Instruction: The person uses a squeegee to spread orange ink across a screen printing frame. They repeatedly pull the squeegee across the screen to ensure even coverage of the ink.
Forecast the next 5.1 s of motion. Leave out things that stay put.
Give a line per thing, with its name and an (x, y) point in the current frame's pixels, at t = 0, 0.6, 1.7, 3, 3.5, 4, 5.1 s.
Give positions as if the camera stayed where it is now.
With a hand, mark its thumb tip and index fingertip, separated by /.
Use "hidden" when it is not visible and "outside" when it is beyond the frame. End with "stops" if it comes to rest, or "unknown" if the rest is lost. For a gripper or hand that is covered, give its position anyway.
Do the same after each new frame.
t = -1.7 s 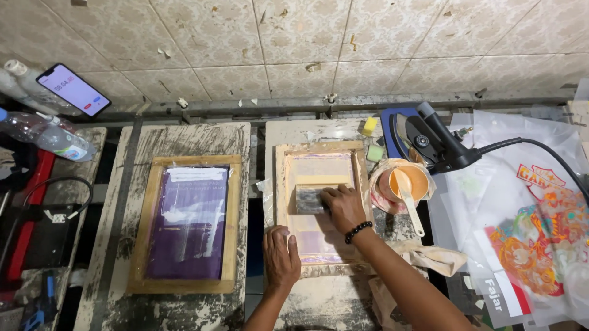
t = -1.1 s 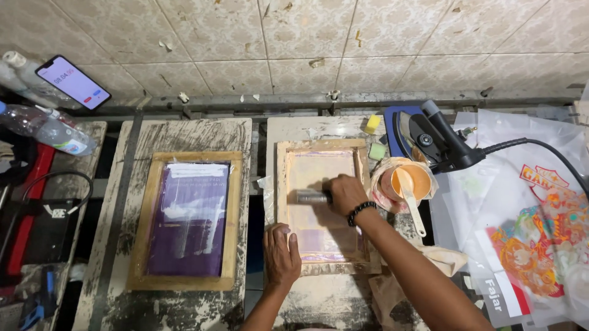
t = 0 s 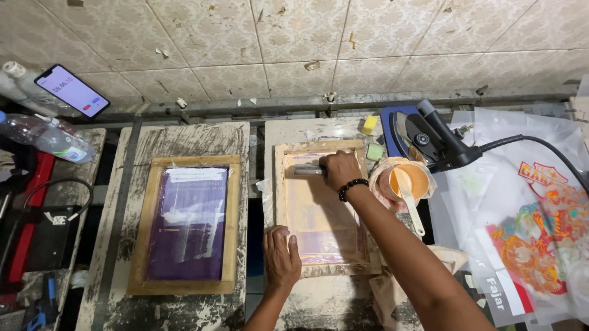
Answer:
metal-handled squeegee: (317, 170) (318, 193) (322, 235) (325, 228) (318, 172) (337, 149) (427, 156)
wooden screen frame with orange ink: (324, 208) (325, 208) (323, 207) (326, 208) (326, 204) (327, 207) (336, 205)
left hand: (291, 237)/(289, 233) (291, 236)/(290, 236) (287, 237)/(288, 232) (289, 245)/(289, 236) (289, 242)/(289, 235) (305, 276)/(297, 265) (302, 236)/(288, 223)
right hand: (331, 167)/(325, 170) (331, 186)/(328, 192) (323, 235)/(320, 229) (330, 237)/(325, 220) (325, 181)/(322, 167) (337, 157)/(358, 153) (408, 155)/(424, 153)

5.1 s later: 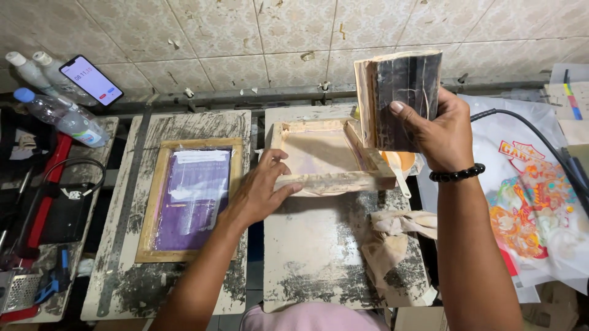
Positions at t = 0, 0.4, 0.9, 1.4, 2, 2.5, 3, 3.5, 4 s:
metal-handled squeegee: (399, 101) (365, 148) (343, 147) (317, 159) (318, 159) (312, 173) (316, 159) (313, 151) (320, 190)
wooden screen frame with orange ink: (327, 161) (324, 183) (321, 183) (321, 179) stops
left hand: (297, 188)/(285, 179) (308, 244)/(298, 236) (309, 217)/(300, 203) (305, 207)/(298, 196) (304, 208)/(296, 197) (298, 205)/(296, 198) (295, 205)/(293, 203) (296, 205)/(293, 203) (291, 204)/(292, 196)
right hand: (384, 101)/(397, 99) (366, 146)/(369, 143) (344, 149)/(351, 143) (320, 166)/(314, 153) (327, 156)/(317, 153) (319, 169)/(316, 169) (317, 160)/(314, 154) (321, 147)/(313, 146) (328, 187)/(325, 189)

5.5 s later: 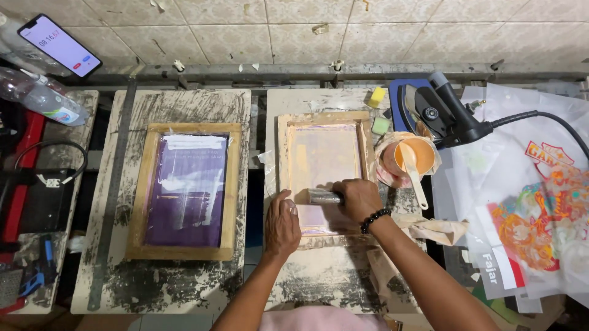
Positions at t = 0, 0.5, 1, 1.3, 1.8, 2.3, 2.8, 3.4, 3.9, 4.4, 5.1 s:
metal-handled squeegee: (330, 197) (327, 203) (334, 148) (330, 141) (318, 163) (315, 142) (325, 196) (318, 162) (322, 196) (320, 182) (323, 194)
left hand: (292, 207)/(294, 207) (287, 208)/(294, 200) (287, 206)/(293, 200) (286, 205)/(294, 199) (289, 205)/(289, 192) (291, 205)/(290, 194) (290, 204)/(293, 205) (290, 205)/(291, 203) (290, 204)/(292, 198) (290, 206)/(291, 203) (289, 202)/(293, 193)
right hand: (344, 204)/(338, 196) (332, 217)/(334, 208) (341, 160)/(342, 151) (332, 154)/(333, 143) (320, 170)/(315, 155) (325, 141)/(315, 135) (338, 204)/(334, 198) (329, 155)/(318, 156) (332, 196)/(328, 191) (327, 179)/(321, 179) (332, 193)/(332, 196)

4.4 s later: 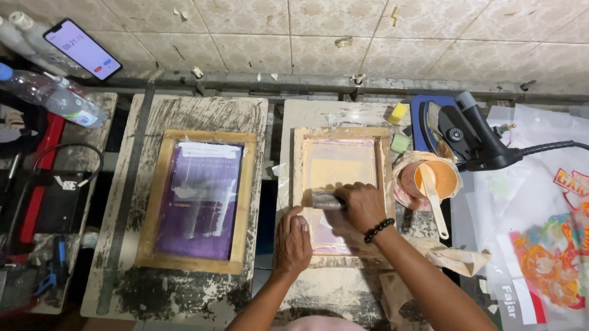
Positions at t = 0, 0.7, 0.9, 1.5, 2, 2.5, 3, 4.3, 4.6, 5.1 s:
metal-handled squeegee: (334, 199) (337, 211) (336, 168) (330, 153) (330, 212) (333, 174) (330, 159) (334, 172) (337, 226) (335, 195)
right hand: (341, 196)/(336, 195) (346, 211)/(346, 213) (342, 174)/(340, 169) (341, 151)/(336, 153) (342, 219)/(335, 215) (335, 185)/(334, 175) (339, 164)/(338, 160) (345, 173)/(342, 171) (348, 235)/(343, 226) (344, 205)/(340, 200)

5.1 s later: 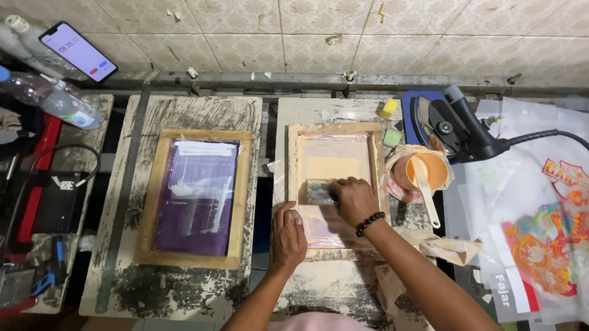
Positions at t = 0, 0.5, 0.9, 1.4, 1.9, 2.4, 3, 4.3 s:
metal-handled squeegee: (329, 191) (326, 173) (335, 207) (333, 225) (331, 190) (334, 146) (329, 188) (314, 221)
ink-coated spatula: (425, 192) (425, 192) (425, 192) (425, 192) (425, 192) (425, 192) (425, 192) (454, 172)
left hand: (295, 217)/(300, 216) (296, 216)/(300, 216) (293, 217)/(300, 211) (293, 217)/(300, 217) (294, 218)/(299, 220) (296, 217)/(297, 219) (331, 212)/(337, 206) (292, 205)/(277, 200)
right hand: (338, 202)/(334, 196) (333, 180)/(335, 171) (347, 219)/(341, 210) (335, 228)/(338, 222) (335, 196)/(336, 187) (341, 149)/(331, 131) (330, 198)/(329, 178) (478, 214)/(472, 208)

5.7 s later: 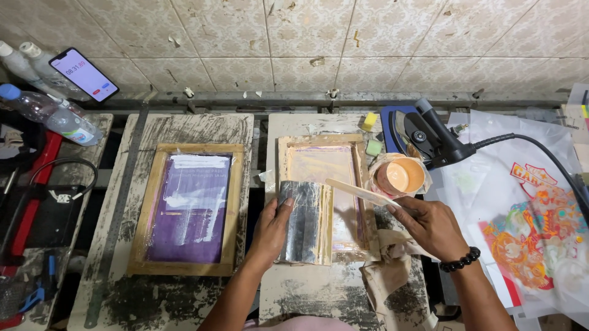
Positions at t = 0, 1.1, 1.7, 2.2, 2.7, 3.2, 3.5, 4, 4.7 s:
metal-handled squeegee: (304, 222) (299, 211) (289, 195) (296, 202) (294, 201) (293, 200) (293, 199) (297, 205) (308, 225)
ink-coated spatula: (364, 194) (358, 235) (364, 252) (378, 226) (371, 247) (368, 245) (366, 245) (365, 241) (375, 219)
left hand: (288, 201)/(277, 202) (283, 189)/(269, 188) (271, 178)/(255, 180) (296, 212)/(284, 202) (292, 213)/(285, 211) (287, 209)/(283, 209) (288, 210)/(282, 209) (284, 220)/(287, 218) (291, 241)/(294, 239)
right hand: (391, 206)/(390, 206) (389, 247)/(385, 250) (391, 262)/(396, 274) (412, 238)/(401, 241) (411, 248)/(399, 254) (407, 248)/(395, 254) (406, 248)/(396, 254) (405, 244)/(390, 246) (416, 223)/(403, 229)

